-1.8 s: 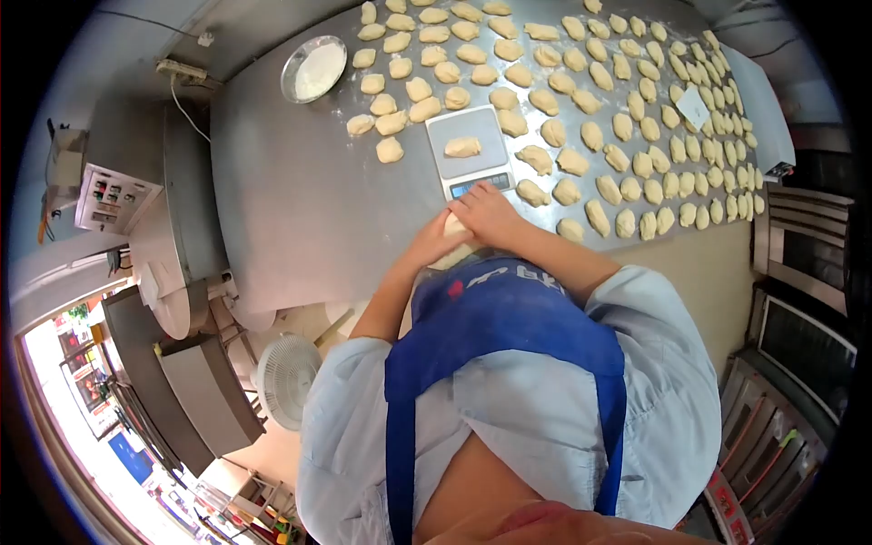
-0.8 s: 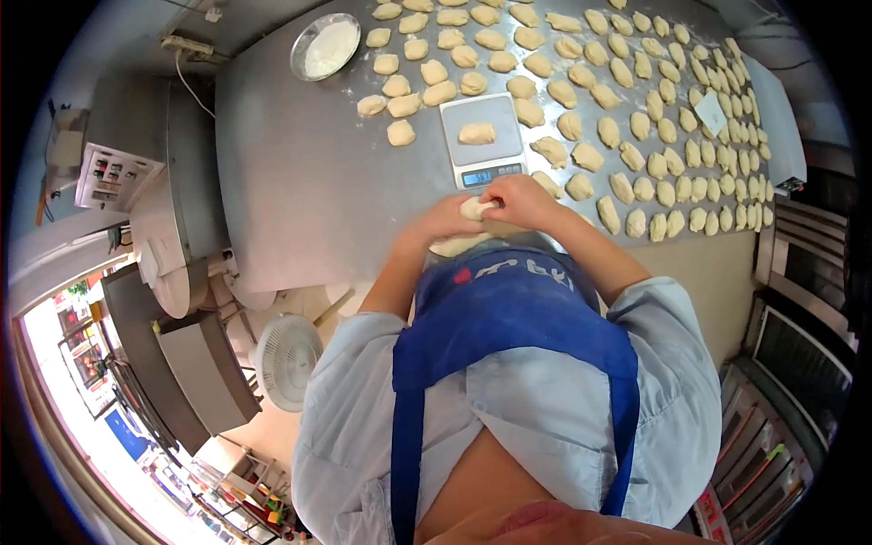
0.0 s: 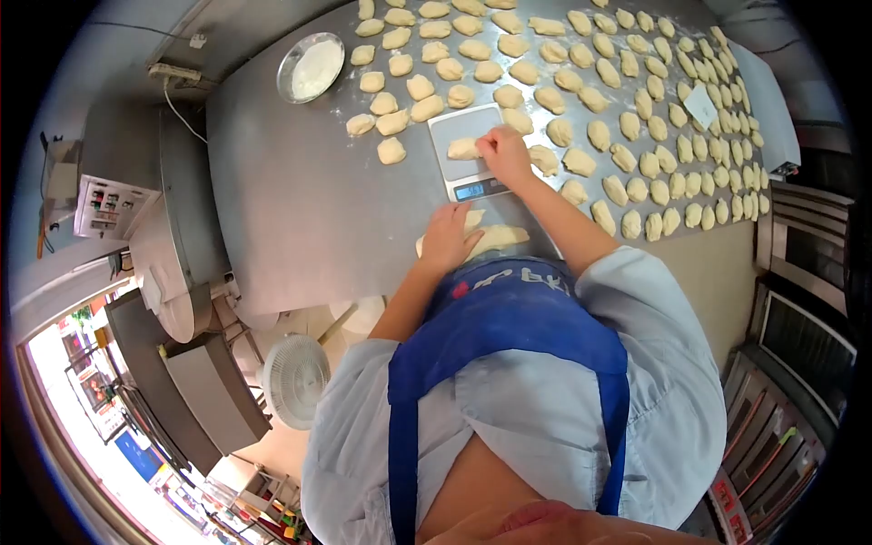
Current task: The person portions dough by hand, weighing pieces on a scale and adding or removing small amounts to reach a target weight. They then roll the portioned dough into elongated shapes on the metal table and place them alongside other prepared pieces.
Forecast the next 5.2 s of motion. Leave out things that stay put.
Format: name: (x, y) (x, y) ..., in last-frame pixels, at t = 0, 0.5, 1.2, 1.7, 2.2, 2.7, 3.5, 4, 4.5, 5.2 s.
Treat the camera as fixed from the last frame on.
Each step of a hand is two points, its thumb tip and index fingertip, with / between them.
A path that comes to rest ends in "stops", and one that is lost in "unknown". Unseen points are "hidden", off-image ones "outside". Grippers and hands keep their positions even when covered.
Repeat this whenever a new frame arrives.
short plump dough piece: (463, 149) (502, 152) (576, 190) (662, 84) (676, 26) (668, 26) stops
long dough rope: (484, 240) (474, 240) (472, 237) (464, 246) (465, 256) (446, 246) (454, 246) stops
tapered dough piece: (538, 193) (538, 193) (538, 193) (538, 193) (538, 193) (538, 193) (519, 224) (505, 230) (579, 199) (615, 200)
rounded dough piece: (577, 230) (577, 230) (577, 230) (577, 230) (577, 230) (577, 230) (566, 234) (561, 208) (625, 163) (710, 102)
rounded dough piece: (572, 192) (572, 192) (572, 192) (572, 192) (572, 192) (572, 192) (572, 192) (568, 191) (666, 98) (717, 23)
left hand: (481, 234)/(469, 205) (460, 239)/(448, 212) (462, 234)/(451, 212) (464, 232)/(448, 212) (476, 242)/(446, 217) (511, 220)/(504, 188) (523, 241)/(522, 231) (511, 241)/(511, 233) (615, 199)/(609, 191) (650, 189)/(644, 185)
right hand: (479, 144)/(486, 145) (499, 165)/(503, 145) (585, 195)/(593, 185) (668, 82)/(673, 79) (676, 25)/(680, 21) (610, 121)/(612, 103) (561, 244)/(570, 230) (554, 213)/(562, 201) (668, 107)/(672, 105) (723, 21)/(724, 25)

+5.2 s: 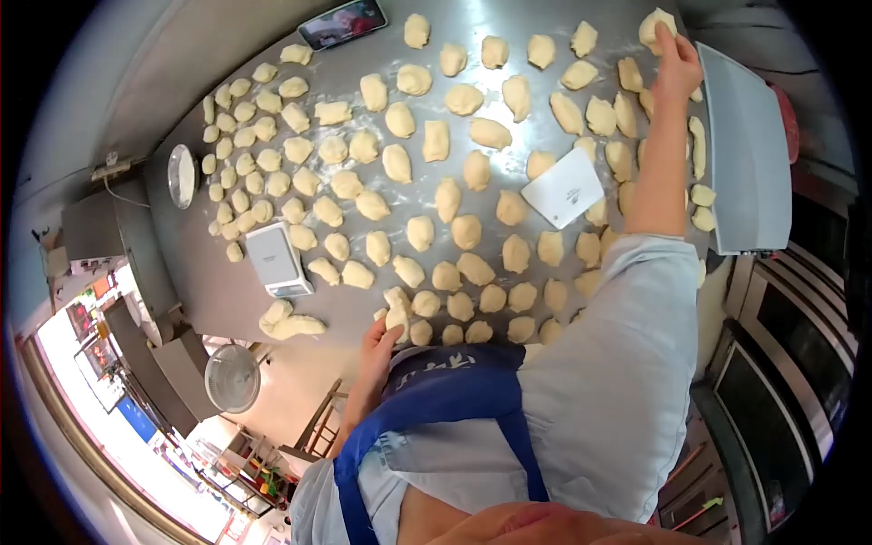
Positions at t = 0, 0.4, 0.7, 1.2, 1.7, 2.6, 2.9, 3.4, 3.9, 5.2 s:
long dough rope: (287, 324) (287, 324) (287, 324) (287, 324) (287, 324) (279, 319) (284, 323) (287, 316) (294, 322) (307, 311)
tapered dough piece: (396, 313) (407, 315) (413, 295) (473, 53) outside stops
rounded dough piece: (381, 316) (381, 316) (381, 316) (446, 198) (492, 35) stops
rounded dough piece: (657, 29) (647, 29) (635, 33) (630, 37) (630, 37) hidden hidden hidden hidden hidden
left hand: (401, 327)/(408, 316) (407, 322)/(412, 311) (409, 303)/(415, 293) (441, 219)/(443, 196) (367, 326)/(362, 311) (280, 325)/(275, 310) (271, 348)/(272, 331) (278, 329)/(267, 315) (266, 329)/(276, 317) (300, 326)/(298, 308)
right hand: (662, 27)/(670, 34) (641, 25)/(654, 32) (615, 24)/(639, 17) (445, 59)/(445, 33) (402, 136)/(398, 101) (267, 340)/(251, 330) (282, 341)/(273, 329) (288, 340)/(281, 329) (302, 341)/(291, 329) (296, 331)/(287, 319)

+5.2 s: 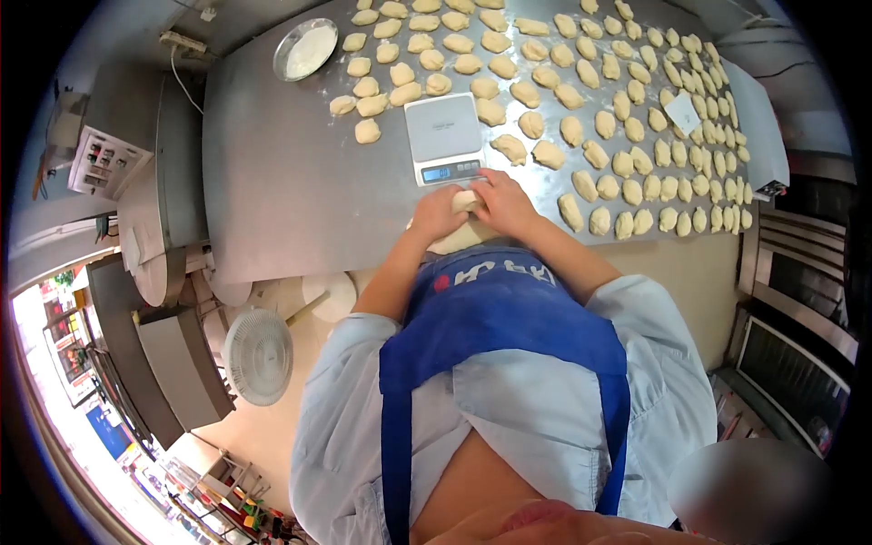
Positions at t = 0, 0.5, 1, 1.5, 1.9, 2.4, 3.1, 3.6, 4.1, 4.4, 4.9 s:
long dough rope: (465, 204) (456, 216) (451, 223) (447, 207) (459, 210) (451, 237) (462, 203) (467, 209) (460, 209) (456, 230) (456, 240)
left hand: (464, 214)/(461, 193) (460, 234)/(452, 213) (448, 215)/(441, 211) (439, 217)/(432, 198) (465, 210)/(456, 198) (471, 232)/(468, 215) (477, 218)/(469, 196) (478, 211)/(465, 191) (455, 222)/(444, 203) (455, 210)/(450, 207) (473, 227)/(469, 223)
right hand: (476, 206)/(473, 185) (470, 211)/(467, 205) (459, 225)/(466, 224) (431, 176)/(421, 144) (468, 216)/(466, 203) (469, 220)/(468, 214) (480, 205)/(482, 200) (432, 190)/(435, 188) (409, 138)/(416, 130) (455, 216)/(445, 203) (472, 208)/(478, 209)

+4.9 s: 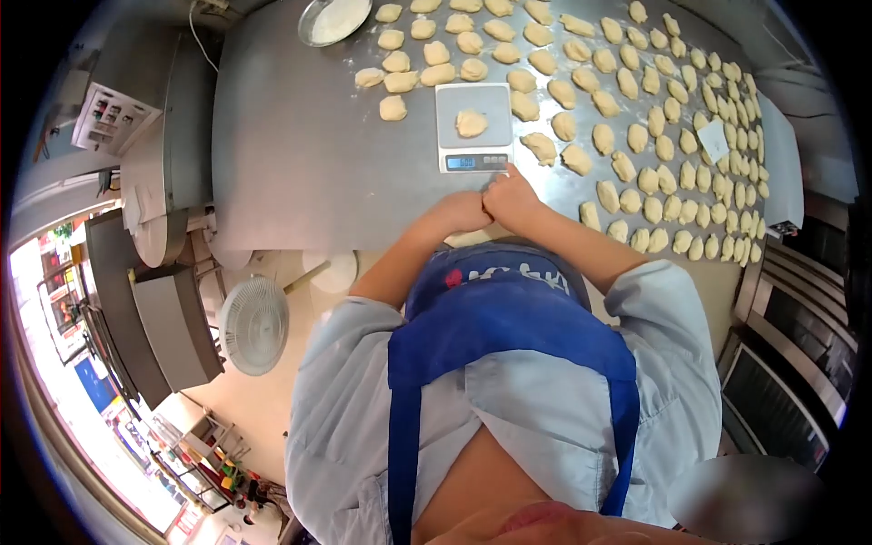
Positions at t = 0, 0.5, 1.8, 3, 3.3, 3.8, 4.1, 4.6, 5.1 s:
long dough rope: (473, 233) (472, 198) (482, 200) (461, 223) (462, 222) (465, 194) (465, 194) (464, 194) (476, 210)
small lumpy dough piece: (471, 124) (465, 100) (550, 184) stops
small oval dough piece: hidden (467, 127) (476, 100) (476, 100) (476, 100) (471, 93) (502, 126) (570, 205) hidden
left hand: (492, 222)/(488, 216) (487, 214)/(467, 175) (466, 200)/(456, 185) (487, 233)/(479, 230) (469, 211)/(459, 204) (455, 209)/(451, 186) (455, 209)/(449, 189) (457, 206)/(451, 189) (474, 215)/(474, 201)
right hand: (494, 203)/(500, 205) (449, 121)/(458, 93) (501, 213)/(504, 201) (485, 220)/(482, 215) (482, 214)/(484, 208) (462, 96)/(466, 89) (507, 127)/(511, 109) (572, 205)/(580, 197) (477, 216)/(474, 191)

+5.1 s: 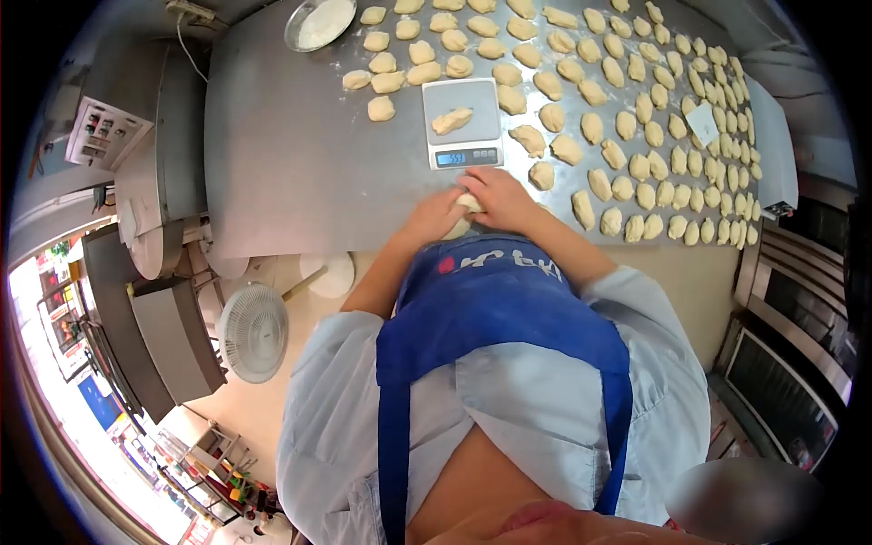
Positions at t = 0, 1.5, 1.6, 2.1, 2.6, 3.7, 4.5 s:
long dough rope: (467, 204) (467, 181) (467, 181) (456, 195) (445, 225) (450, 228) (458, 208)
oblong creased dough piece: (451, 120) (451, 120) (451, 120) (451, 120) (451, 120) (451, 122) (455, 91)
left hand: (467, 209)/(466, 196) (488, 205)/(471, 165) (482, 207)/(464, 166) (464, 200)/(455, 182) (479, 211)/(469, 208) (450, 217)/(435, 202) (463, 219)/(455, 199)
right hand: (469, 210)/(465, 185) (469, 114)/(473, 110) (466, 116)/(470, 108) (460, 203)/(445, 175) (474, 205)/(475, 202) (459, 132)/(452, 118) (474, 215)/(468, 195)

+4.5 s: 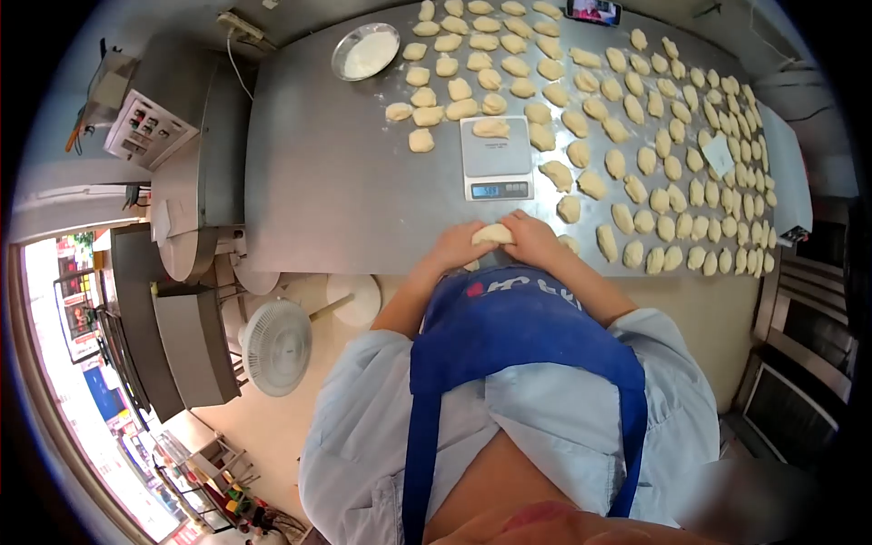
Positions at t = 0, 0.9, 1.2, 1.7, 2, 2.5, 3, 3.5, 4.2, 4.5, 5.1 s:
long dough rope: (492, 236) (480, 238) (460, 231) (477, 230) (456, 233) (476, 230) (464, 228) (459, 228) (463, 230) (451, 238) (459, 231)
oblong creased dough piece: (490, 128) (490, 128) (490, 128) (426, 152) (431, 191) stops
elongated dough piece: hidden hidden (483, 154) (490, 149) (490, 149) (490, 149) (478, 153) (500, 166) (483, 149) (483, 149) (428, 203)
left hand: (496, 247)/(489, 229) (483, 241)/(473, 237) (502, 239)/(493, 210) (479, 244)/(470, 225) (472, 237)/(463, 218) (478, 248)/(476, 227) (478, 203)/(467, 171) (499, 185)/(507, 163) (491, 230)/(479, 217) (494, 248)/(483, 228) (469, 238)/(463, 226)
right hand: (506, 244)/(501, 225) (490, 247)/(494, 244) (475, 176)/(469, 146) (433, 156)/(429, 146) (458, 244)/(452, 227) (486, 237)/(477, 211) (495, 157)/(492, 153) (482, 215)/(483, 209) (502, 207)/(502, 215) (502, 159)/(502, 142) (441, 199)/(435, 177)

